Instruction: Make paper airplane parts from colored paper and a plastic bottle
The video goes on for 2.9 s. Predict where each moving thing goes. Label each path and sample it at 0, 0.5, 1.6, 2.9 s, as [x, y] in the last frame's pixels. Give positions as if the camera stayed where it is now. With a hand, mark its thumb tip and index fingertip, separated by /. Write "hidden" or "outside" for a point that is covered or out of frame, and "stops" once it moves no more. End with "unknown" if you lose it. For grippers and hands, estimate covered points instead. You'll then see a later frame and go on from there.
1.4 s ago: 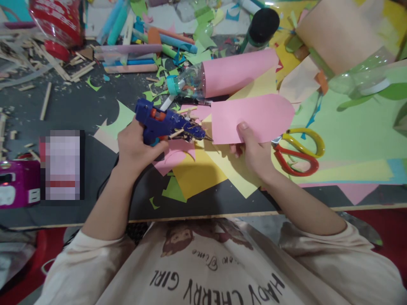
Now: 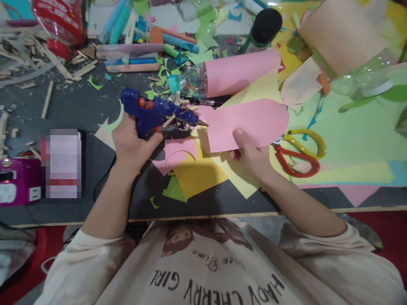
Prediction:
blue hot glue gun: [153, 112] [147, 108] [98, 81] [106, 98]
pink paper wing cutout: [247, 125] [245, 127] [247, 126] [256, 117]
thin pale yellow stick: [180, 112] [180, 112] [180, 112] [191, 129]
left hand: [155, 132]/[146, 112] [152, 132]/[138, 106] [117, 116]/[92, 96] [195, 124]/[189, 122]
right hand: [231, 127]/[231, 152] [229, 130]/[231, 154] [231, 128]/[232, 151] [245, 115]/[236, 138]

